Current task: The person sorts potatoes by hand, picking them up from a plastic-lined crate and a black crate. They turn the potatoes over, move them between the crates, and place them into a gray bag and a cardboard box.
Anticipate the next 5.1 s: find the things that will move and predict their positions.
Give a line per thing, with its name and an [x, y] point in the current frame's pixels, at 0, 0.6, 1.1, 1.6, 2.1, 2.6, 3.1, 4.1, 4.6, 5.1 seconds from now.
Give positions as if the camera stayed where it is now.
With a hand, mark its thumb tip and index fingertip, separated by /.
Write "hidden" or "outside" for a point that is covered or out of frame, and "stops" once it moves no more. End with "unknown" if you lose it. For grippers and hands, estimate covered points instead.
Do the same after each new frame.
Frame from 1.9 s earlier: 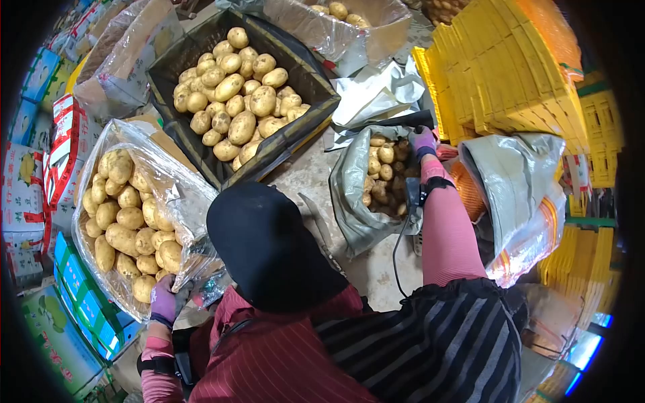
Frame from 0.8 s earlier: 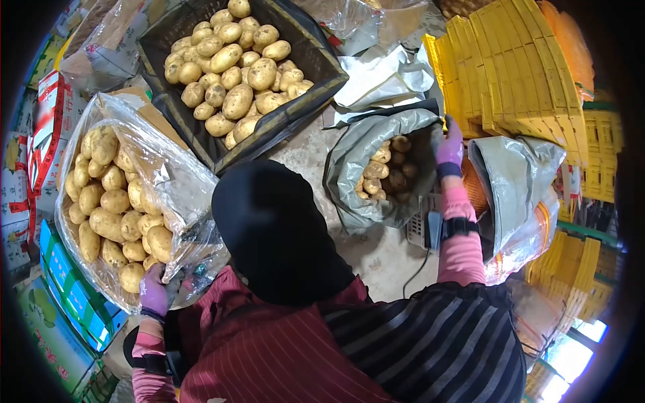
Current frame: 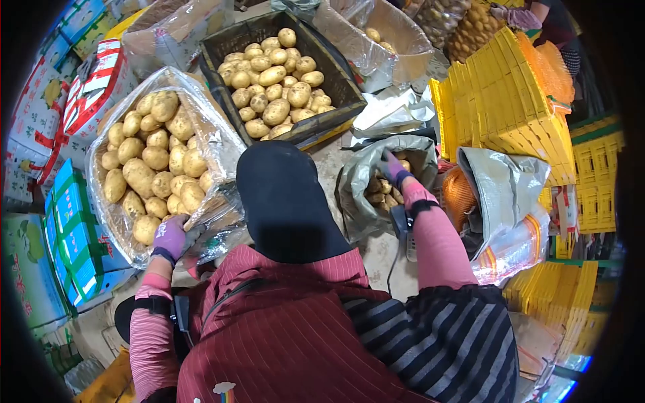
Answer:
gray woven bag: [383, 186] [393, 146] stops
yellow potato: hidden hidden hidden hidden [163, 161] [281, 71] hidden hidden hidden hidden
oval yellow potato: [192, 196] [192, 196] [192, 196] [192, 196] [192, 196] [192, 196] [193, 197] [234, 84] hidden hidden
yellow potato: [195, 163] [195, 163] [195, 163] [195, 163] [195, 163] [195, 163] [195, 163] [199, 159] [173, 163] [223, 96]
left hand: [200, 230]/[189, 223] [200, 230]/[190, 222] [169, 208]/[170, 204] [166, 160]/[149, 143] [141, 155]/[163, 154] [166, 201]/[166, 197] [198, 196]/[185, 185] [199, 170]/[194, 138] [161, 157]/[173, 153] [171, 166]/[176, 165]
right hand: [372, 160]/[377, 150] [257, 19]/[225, 24] [157, 142]/[157, 133] [175, 113]/[175, 107] [164, 180]/[150, 138] [275, 74]/[279, 55] [190, 137]/[187, 128] [225, 88]/[231, 74] [194, 133]/[189, 120] [215, 113]/[216, 85]

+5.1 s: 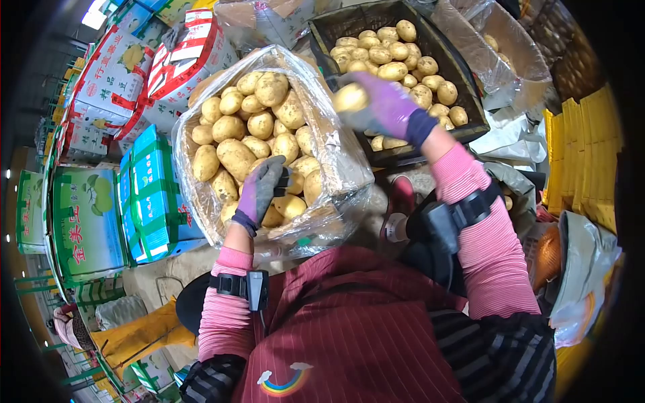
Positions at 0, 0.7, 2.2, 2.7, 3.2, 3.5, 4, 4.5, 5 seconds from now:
round yellow potato: hidden hidden [263, 140] [316, 137] [354, 57] hidden hidden hidden hidden
left hand: [279, 165]/[284, 161] [315, 189]/[317, 174] [282, 165]/[243, 123] [268, 158]/[294, 162] [313, 191]/[323, 187] [379, 229]/[390, 224] [395, 228]/[409, 221] [281, 148]/[306, 148] [189, 97]/[203, 86]
right hand: [343, 120]/[343, 84] [322, 112]/[320, 101] [290, 152]/[281, 97] [318, 163]/[316, 113] [352, 54]/[358, 43] [317, 72]/[325, 52] [298, 113]/[283, 92] [292, 125]/[286, 107] [247, 272]/[252, 254]

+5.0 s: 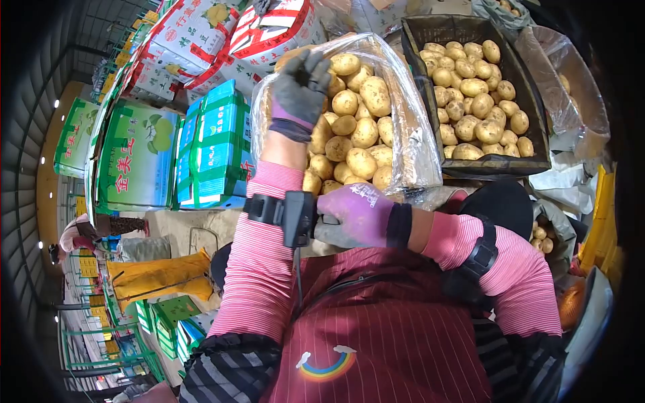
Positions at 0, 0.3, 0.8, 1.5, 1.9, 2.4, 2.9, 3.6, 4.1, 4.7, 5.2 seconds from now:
yellow potato: hidden hidden hidden [338, 148] [356, 161] [449, 101] hidden hidden hidden hidden hidden
yellow potato: [308, 182] [308, 182] [308, 182] hidden hidden [309, 183] [320, 171] [389, 148] [470, 84] [461, 86] [461, 86]
oblong yellow potato: hidden hidden hidden hidden hidden hidden hidden hidden [360, 188] [365, 184] [357, 164]
left hand: [295, 55]/[308, 50] [387, 101]/[390, 90] [294, 117]/[298, 110] [351, 128]/[348, 110] [341, 151]/[356, 142] [314, 194]/[305, 164] [312, 161]/[322, 151] [377, 154]/[372, 132] [340, 165]/[339, 160] [372, 192]/[368, 178] [329, 164]/[353, 149]
right hand: [316, 233]/[323, 219] [302, 237]/[307, 231] [392, 102]/[386, 98] [382, 131]/[382, 122] [354, 178]/[344, 137] [442, 105]/[446, 84] [372, 171]/[366, 141] [402, 124]/[385, 129] [481, 78]/[464, 82] [407, 95]/[401, 93] [355, 184]/[348, 138]

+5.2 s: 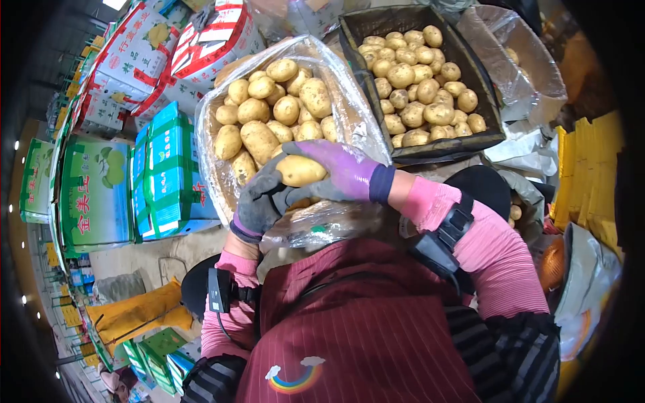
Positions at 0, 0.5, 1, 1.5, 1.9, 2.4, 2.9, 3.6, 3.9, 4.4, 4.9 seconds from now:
oblong yellow potato: [300, 170] [541, 186] [502, 236] stops
large long speckled potato: [261, 143] [261, 143] [261, 143] [261, 143] [261, 143] [260, 146] [257, 147] [387, 58] [520, 75] [543, 81] hidden
left hand: [272, 175]/[295, 155] [300, 209]/[299, 193] [311, 218]/[307, 198] [280, 187]/[279, 172] [265, 133]/[254, 115] [262, 138]/[249, 124] [258, 154]/[249, 132] [319, 181]/[320, 169] [337, 211]/[330, 191] stops
right hand: [302, 190]/[288, 146] [545, 195]/[536, 171] [519, 238]/[512, 236] [392, 60]/[374, 48] [311, 96]/[310, 89] [306, 120]/[304, 108] [307, 117]/[305, 106] [425, 51]/[402, 54] [533, 73]/[520, 72] [545, 80]/[539, 87] outside

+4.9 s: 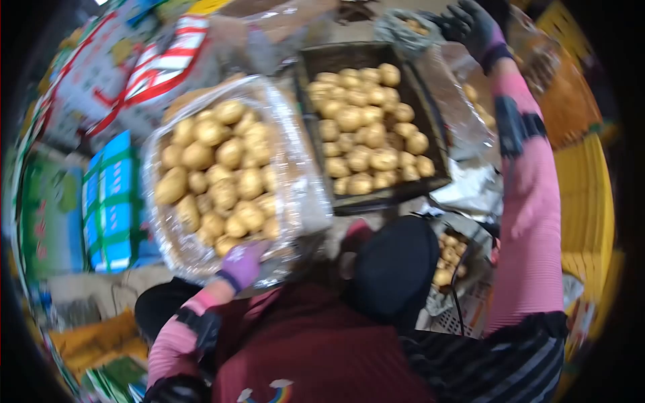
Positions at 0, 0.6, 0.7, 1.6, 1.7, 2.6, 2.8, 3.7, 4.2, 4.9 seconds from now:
large oval potato: hidden hidden hidden [216, 184] [245, 155] [498, 119] [486, 112] hidden hidden hidden
large oblong potato: [171, 185] [171, 185] [171, 185] [171, 185] [171, 185] [171, 185] [171, 185] [179, 179] [207, 207] [456, 123]
left hand: [276, 261]/[269, 244] [199, 167]/[182, 144] [208, 163]/[191, 138] [172, 178]/[213, 180] [187, 186]/[226, 190] [261, 243]/[261, 233] [261, 244]/[259, 232] [181, 197]/[169, 167] [174, 189]/[209, 188] [285, 258]/[278, 230]
right hand: [465, 9]/[454, 9] [215, 184]/[219, 176] [219, 183]/[222, 174] [227, 202]/[232, 146] [269, 155]/[265, 133] [511, 122]/[501, 125] [487, 123]/[480, 124] [232, 168]/[234, 155] [221, 204]/[223, 173] [480, 121]/[466, 119]

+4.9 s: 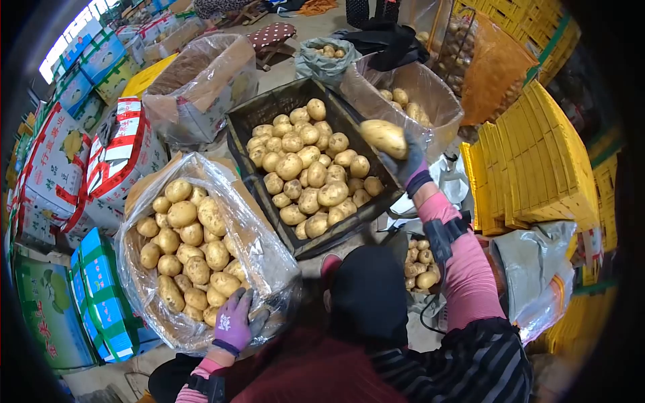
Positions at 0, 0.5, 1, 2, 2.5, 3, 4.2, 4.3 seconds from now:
large oblong potato: [385, 138] [407, 116] hidden hidden hidden hidden hidden hidden
large blemished potato: hidden hidden hidden hidden hidden hidden [279, 257] [353, 264]
left hand: [264, 315]/[250, 292] [256, 312]/[245, 293] [204, 280]/[201, 272] [173, 215]/[164, 208] [171, 210]/[163, 209] [173, 209]/[161, 209] [211, 328]/[203, 309] [226, 337]/[218, 319]
right hand: [406, 127]/[394, 129] [395, 107]/[388, 105] [201, 240]/[201, 228] [200, 277]/[196, 260] [199, 281]/[195, 265] [199, 290]/[191, 271] [311, 261]/[271, 232] [398, 264]/[342, 229]

